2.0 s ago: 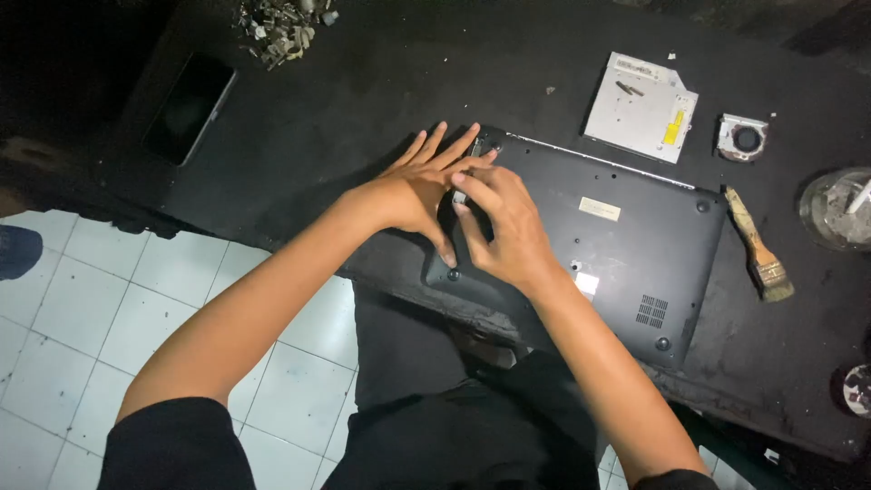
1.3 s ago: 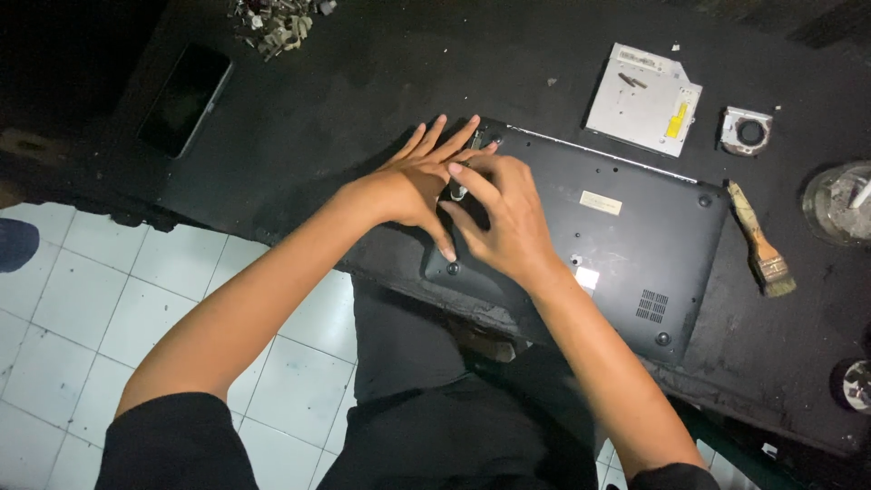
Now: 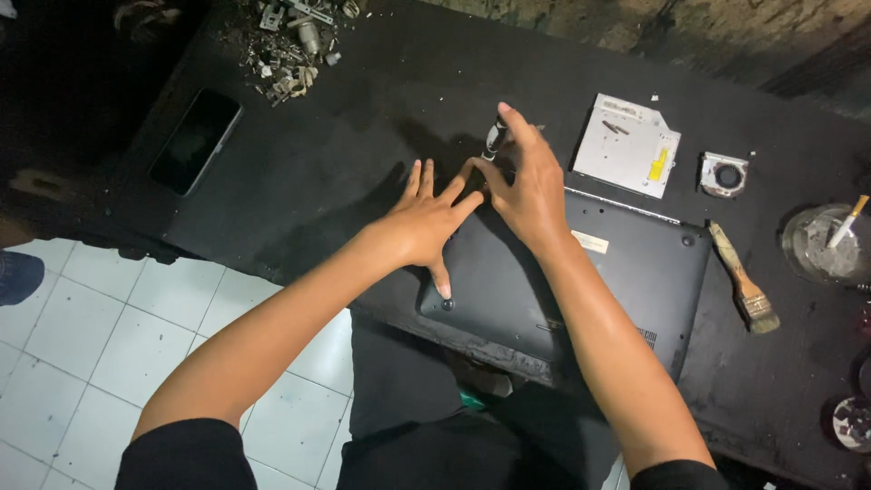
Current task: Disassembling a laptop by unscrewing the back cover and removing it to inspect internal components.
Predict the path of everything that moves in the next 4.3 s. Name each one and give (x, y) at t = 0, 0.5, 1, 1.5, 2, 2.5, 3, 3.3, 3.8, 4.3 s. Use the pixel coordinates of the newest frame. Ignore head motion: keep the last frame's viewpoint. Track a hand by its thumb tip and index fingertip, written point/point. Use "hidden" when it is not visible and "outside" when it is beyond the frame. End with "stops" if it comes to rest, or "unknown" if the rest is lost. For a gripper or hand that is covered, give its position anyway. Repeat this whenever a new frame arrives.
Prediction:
black and silver screwdriver: (494, 139) (492, 142) (514, 129) (511, 128) (509, 128) (510, 129) (515, 125) (592, 104) (557, 149) (533, 159)
left hand: (443, 301)/(478, 198) (443, 301)/(479, 200) (443, 300)/(481, 192) (441, 300)/(480, 196) (442, 300)/(480, 198) (443, 300)/(481, 194) (442, 299)/(484, 191) (441, 302)/(486, 190) (435, 296)/(496, 192) (438, 299)/(495, 192)
right hand: (480, 160)/(506, 107) (475, 168)/(501, 110) (491, 154)/(537, 92) (491, 154)/(534, 92) (485, 158)/(529, 96) (491, 156)/(531, 95) (496, 150)/(536, 93) (569, 116)/(641, 73) (542, 170)/(586, 118) (512, 185)/(542, 134)

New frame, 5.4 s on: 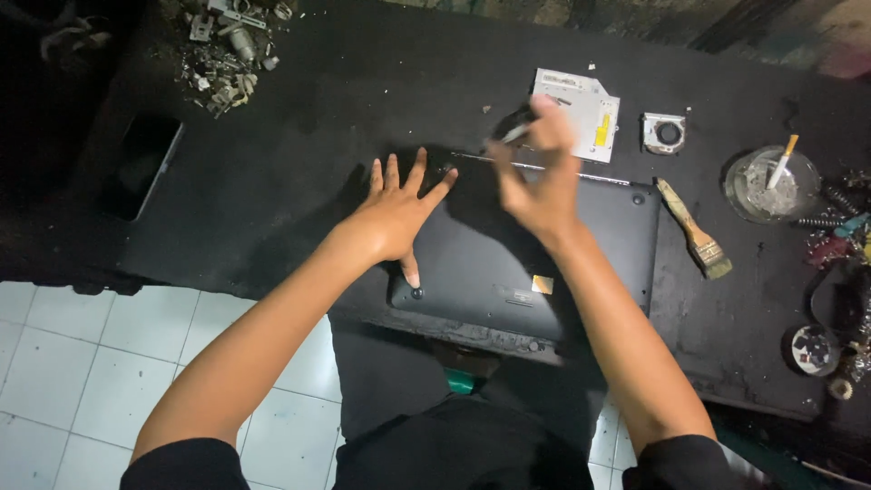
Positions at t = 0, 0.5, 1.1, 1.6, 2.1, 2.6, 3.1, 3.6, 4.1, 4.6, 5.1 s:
black and silver screwdriver: (516, 129) (619, 150) (575, 158) (573, 158) (737, 163) (691, 167) (701, 165) (737, 284) (687, 288) (698, 285) (757, 328)
right hand: (499, 142)/(532, 92) (594, 164)/(667, 127) (547, 181)/(596, 134) (551, 178)/(597, 130) (694, 172)/(795, 146) (667, 186)/(728, 147) (669, 181)/(739, 143) (688, 290)/(802, 274) (652, 290)/(737, 277) (658, 296)/(739, 278) (702, 322)/(820, 334)

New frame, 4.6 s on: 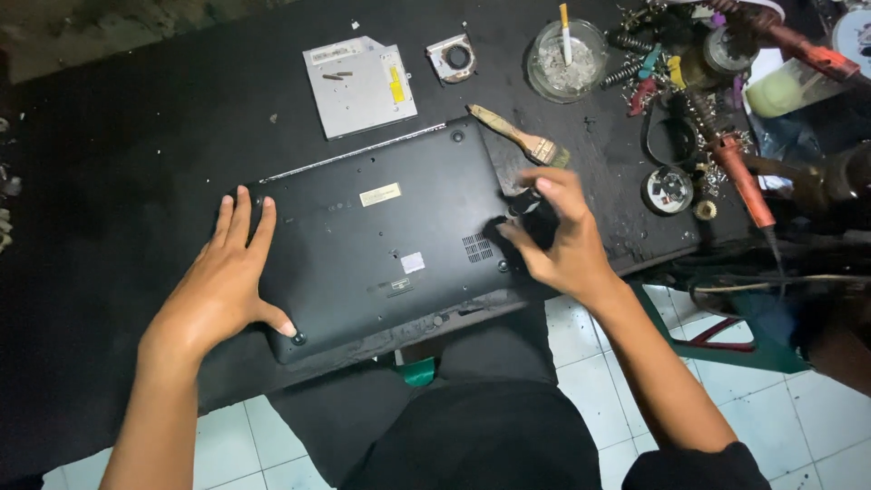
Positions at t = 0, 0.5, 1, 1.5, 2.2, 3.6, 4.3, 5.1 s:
black and silver screwdriver: (523, 201) (582, 217) (547, 262) (540, 263) (500, 278) (473, 281) (405, 237) (397, 259)
right hand: (505, 224)/(540, 183) (547, 231)/(620, 202) (523, 277)/(575, 253) (529, 281)/(568, 257) (481, 293)/(522, 268) (467, 291)/(483, 277) (396, 253)/(413, 215) (396, 264)/(400, 248)

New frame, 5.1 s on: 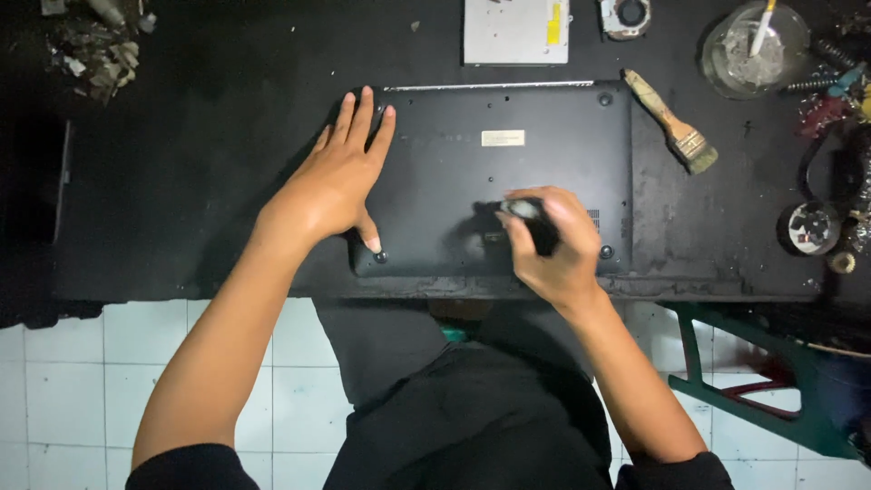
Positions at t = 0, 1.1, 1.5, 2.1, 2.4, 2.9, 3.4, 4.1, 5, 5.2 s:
black and silver screwdriver: (521, 208) (479, 267) (717, 177) (658, 197) (656, 195) (662, 185) (674, 181) (685, 173) stops
black laptop back cover: (491, 182) (491, 182) (491, 182) (491, 182) (491, 182) (491, 182) (487, 188) (477, 191) outside outside
left hand: (370, 253)/(389, 111) (370, 256)/(393, 118) (368, 258)/(392, 118) (453, 201)/(444, 130) (479, 195)/(465, 133) (393, 163)/(386, 136) (374, 162)/(379, 144) (365, 151)/(348, 142) outside outside
right hand: (509, 214)/(542, 196) (472, 276)/(485, 257) (692, 212)/(788, 161) (658, 223)/(684, 191) (643, 219)/(661, 195) (663, 210)/(672, 192) (640, 228)/(642, 188) (587, 240)/(610, 201) (616, 212)/(636, 187) (620, 211)/(634, 189)

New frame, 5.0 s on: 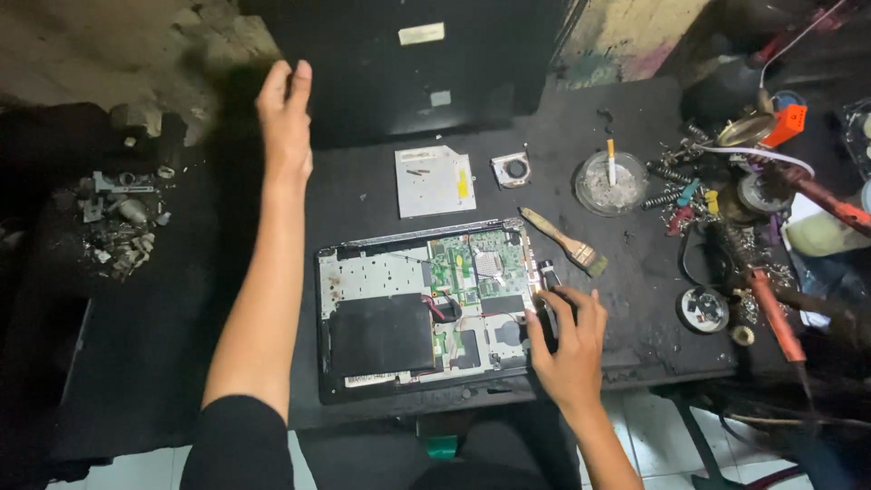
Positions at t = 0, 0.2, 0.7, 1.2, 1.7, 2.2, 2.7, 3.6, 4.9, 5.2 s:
black laptop back cover: (415, 54) (423, 51) (422, 80) (426, 108) (426, 107) (426, 107) (426, 107) hidden hidden hidden
small silver cooling fan: (512, 170) (512, 170) (512, 170) (512, 170) (520, 169) (496, 140) (411, 280) (472, 464) (562, 349) (564, 312)
left hand: (303, 66)/(296, 58) (322, 63)/(303, 87) (323, 67)/(318, 81) (321, 93)/(311, 78) (541, 187)/(523, 139) (524, 155)/(500, 111) (406, 289)/(417, 259) outside/(463, 438) (395, 344)/(387, 315) (405, 348)/(401, 318)
right hand: (530, 317)/(540, 295) (532, 315)/(539, 296) (533, 314)/(540, 297) (537, 312)/(546, 296) (541, 312)/(549, 299) (546, 313)/(554, 301) (566, 308)/(568, 304) (536, 413)/(533, 394) (592, 342)/(595, 324) (595, 315)/(590, 301)

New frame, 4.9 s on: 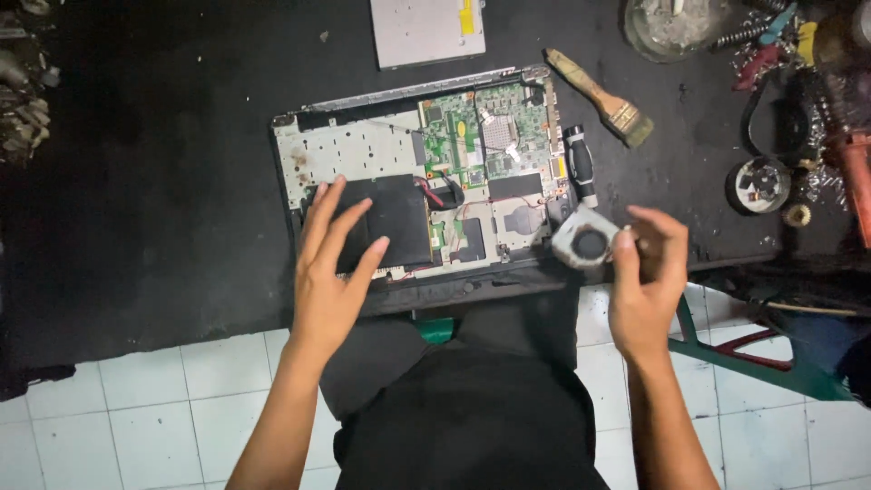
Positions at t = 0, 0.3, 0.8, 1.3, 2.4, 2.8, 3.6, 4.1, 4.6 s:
small silver cooling fan: (587, 241) (592, 195) (599, 204) (600, 208) (525, 220) (524, 222) (622, 248) (528, 219) (519, 225)
left hand: (383, 241)/(370, 205) (396, 244)/(389, 208) (394, 238)/(392, 217) (391, 234)/(395, 216) (383, 232)/(389, 221) (384, 234)/(389, 223) (495, 205)/(483, 200) (569, 331)/(550, 266) (562, 326)/(541, 268)
right hand: (627, 233)/(634, 210) (632, 199)/(628, 181) (641, 201)/(635, 191) (641, 209)/(637, 197) (547, 201)/(536, 188) (550, 204)/(540, 192) (665, 239)/(665, 228) (555, 198)/(547, 185) (541, 207)/(530, 196)

